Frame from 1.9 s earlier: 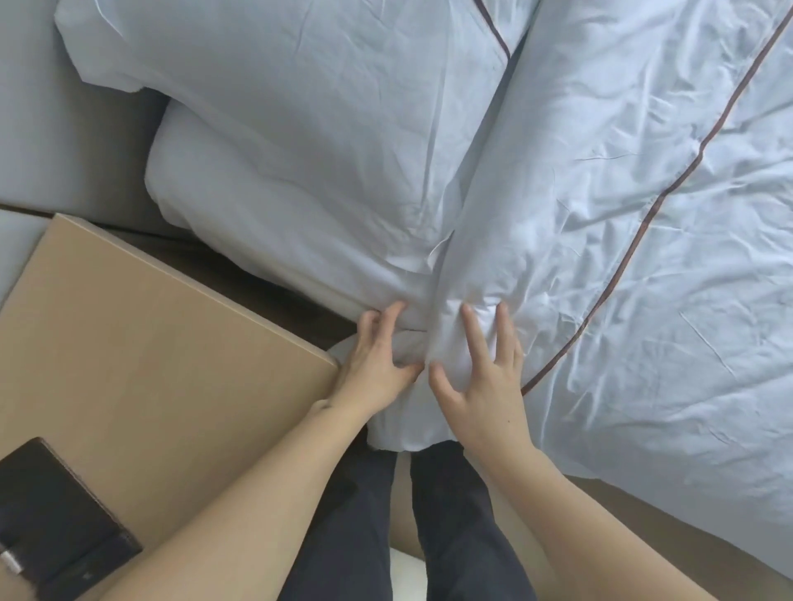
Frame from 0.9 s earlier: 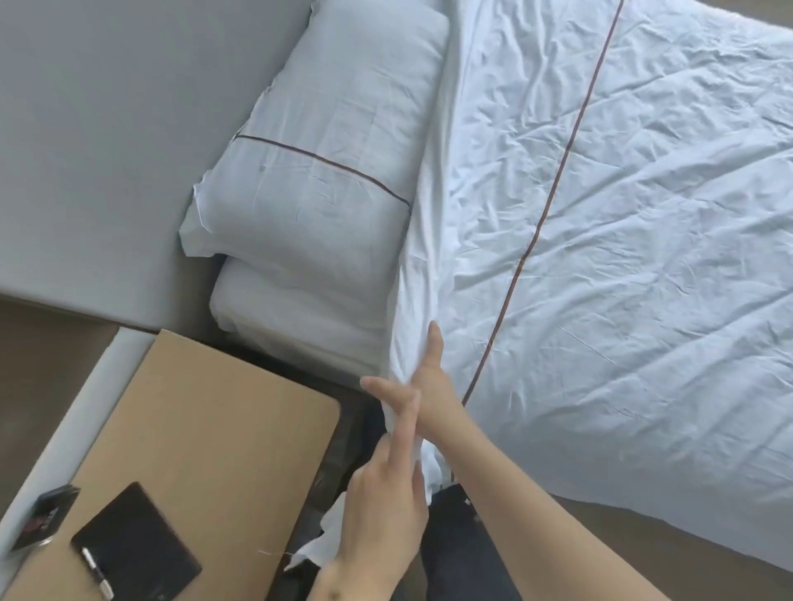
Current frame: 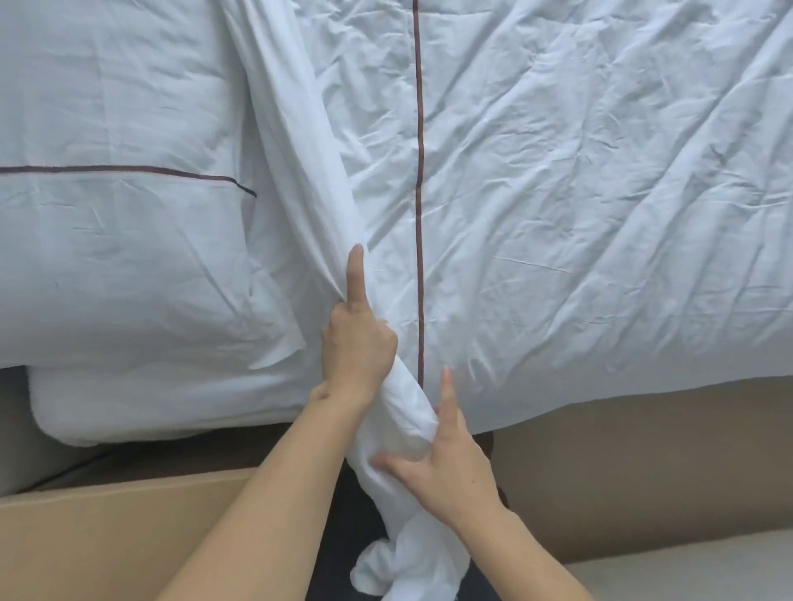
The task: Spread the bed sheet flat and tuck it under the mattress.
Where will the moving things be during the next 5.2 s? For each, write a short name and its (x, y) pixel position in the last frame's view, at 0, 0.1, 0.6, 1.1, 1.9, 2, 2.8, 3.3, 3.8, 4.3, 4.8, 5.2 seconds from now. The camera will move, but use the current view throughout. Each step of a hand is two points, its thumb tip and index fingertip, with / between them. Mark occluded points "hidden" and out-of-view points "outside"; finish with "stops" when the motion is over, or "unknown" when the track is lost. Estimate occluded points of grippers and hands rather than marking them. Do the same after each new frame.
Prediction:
white duvet with brown stripe: (520, 198) (524, 203) (704, 166) outside outside outside (767, 217) (785, 233) outside outside outside outside
left hand: (372, 326)/(355, 243) (372, 320)/(365, 232) (585, 296)/(681, 205) outside (766, 356)/outside (737, 365)/(772, 298) (649, 364)/(647, 322) (689, 364)/(665, 350) (643, 440)/(648, 420) (651, 412)/(648, 364) (743, 397)/(744, 340) outside
right hand: (374, 452)/(451, 362) (367, 447)/(437, 359) (527, 441)/(588, 386) outside outside outside (712, 350)/(717, 316) (770, 341)/(755, 342) (740, 436)/(742, 444) outside outside outside

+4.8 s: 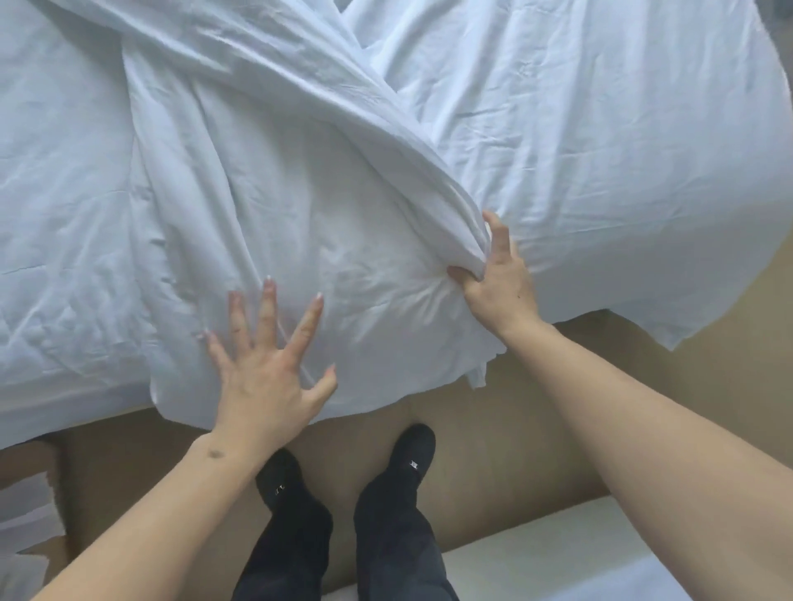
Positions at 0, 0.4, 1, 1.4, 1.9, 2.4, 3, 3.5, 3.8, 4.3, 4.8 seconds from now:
white duvet with brown stripe: (434, 174) (464, 132) (498, 156) (436, 180) (397, 176) outside stops
left hand: (333, 367)/(312, 295) (420, 304)/(411, 242) (432, 345)/(428, 285) (331, 363)/(309, 304) (271, 327)/(243, 272) (395, 488)/(400, 396) outside outside outside outside outside
right hand: (451, 268)/(484, 215) (470, 272)/(487, 255) (536, 297)/(539, 240) (472, 285)/(482, 232) (343, 302)/(333, 239) (421, 526)/(442, 429) outside outside outside outside outside

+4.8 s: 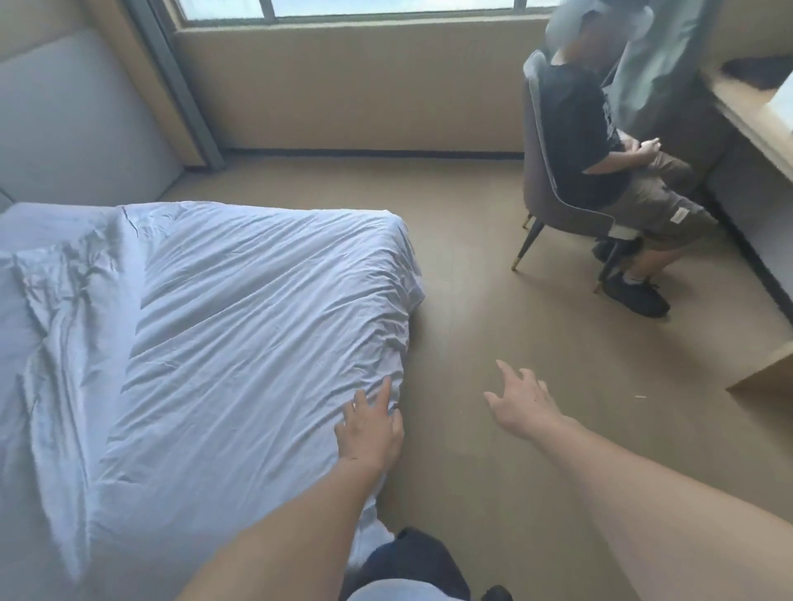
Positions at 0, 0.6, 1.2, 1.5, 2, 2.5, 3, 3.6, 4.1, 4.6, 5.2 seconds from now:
white duvet with brown stripe: (174, 372) (174, 372) (174, 372) (174, 372) (174, 372) (174, 372) (174, 372) (174, 372) (174, 372) (174, 372) (83, 197)
left hand: (396, 408)/(386, 376) (418, 278)/(408, 266) (389, 178)/(378, 174) (384, 135)/(371, 138) (317, 122)/(303, 128) (228, 109)/(213, 114) (186, 117)/(172, 123) (121, 151)/(110, 161) (71, 201)/(58, 211) (85, 222)/(74, 232) (102, 205)/(82, 220)
right hand: (486, 390)/(500, 359) (463, 247)/(466, 234) (418, 158)/(414, 155) (401, 127)/(398, 125) (334, 94)/(327, 94) (250, 95)/(236, 96) (189, 109)/(172, 112) (111, 138)/(94, 144) (63, 200)/(45, 208) (75, 232)/(47, 239) (112, 184)/(89, 189)

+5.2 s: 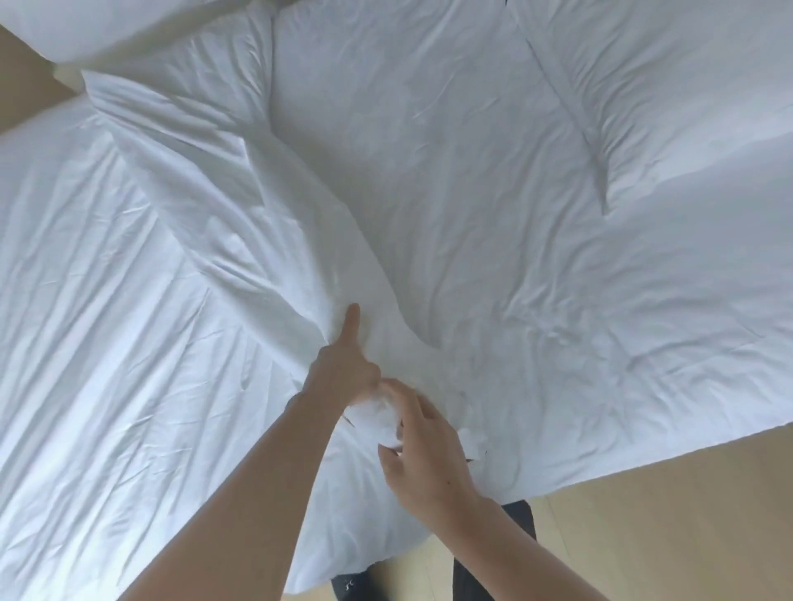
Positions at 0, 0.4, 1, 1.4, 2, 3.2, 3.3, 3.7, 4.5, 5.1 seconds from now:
white duvet with brown stripe: (211, 297) (136, 381) (127, 414) (169, 439) (182, 421) (215, 452) (198, 458) (103, 486) (88, 471) (138, 455)
left hand: (373, 368)/(357, 297) outside outside outside outside/(102, 551) (195, 575)/(201, 538) (183, 584)/(193, 548) outside outside/(141, 562) (312, 560)/(306, 527)
right hand: (385, 444)/(378, 376) outside/(69, 588) outside outside outside/(206, 552) (290, 548)/(269, 538) (286, 550)/(266, 546) outside (297, 559)/(290, 516) (359, 558)/(348, 523)

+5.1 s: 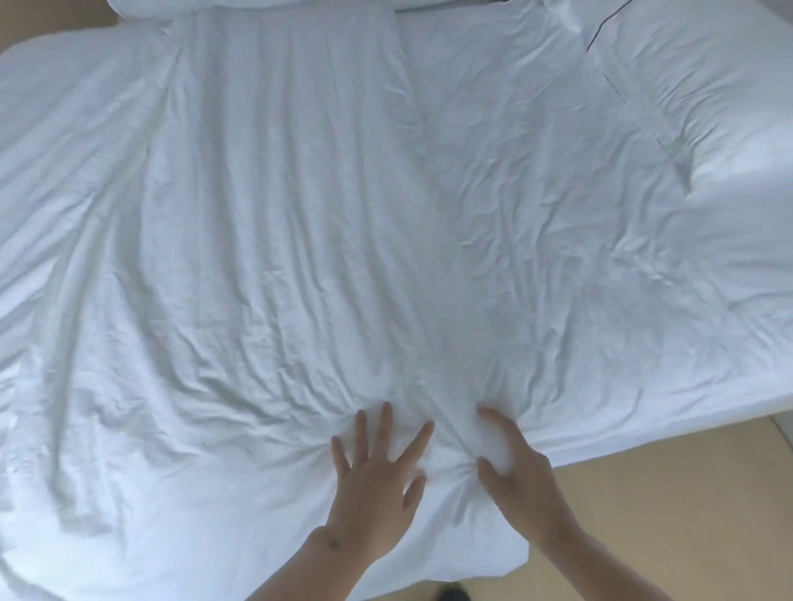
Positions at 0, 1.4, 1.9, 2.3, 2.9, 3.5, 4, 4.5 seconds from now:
white duvet with brown stripe: (248, 297) (100, 370) (85, 393) (111, 346) outside outside (41, 426) outside
left hand: (422, 472)/(427, 421) (117, 533)/(46, 477) outside/(46, 537) outside outside outside outside/(9, 538) outside
right hand: (487, 466)/(481, 417) (182, 521)/(224, 453) (179, 534)/(178, 517) (108, 597)/(118, 571) outside outside outside outside

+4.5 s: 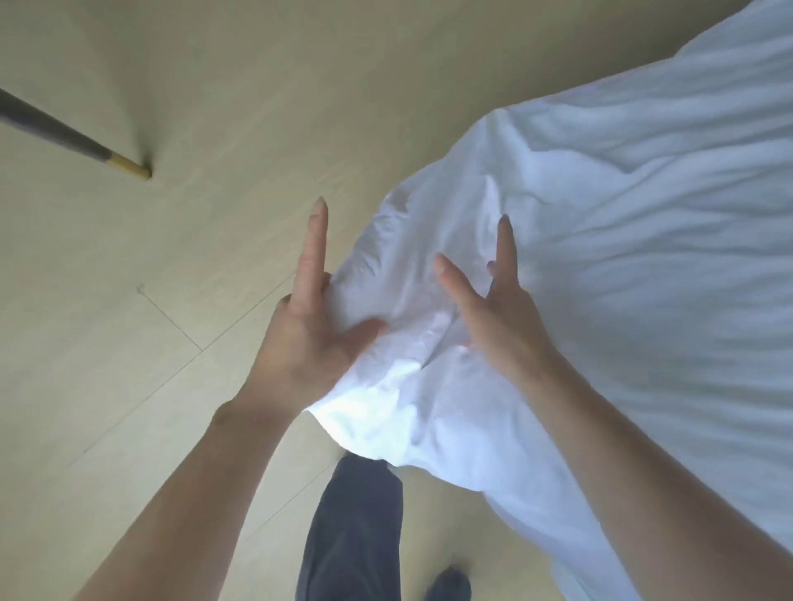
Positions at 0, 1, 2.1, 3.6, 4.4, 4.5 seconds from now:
white duvet with brown stripe: (595, 285) hidden outside outside outside outside

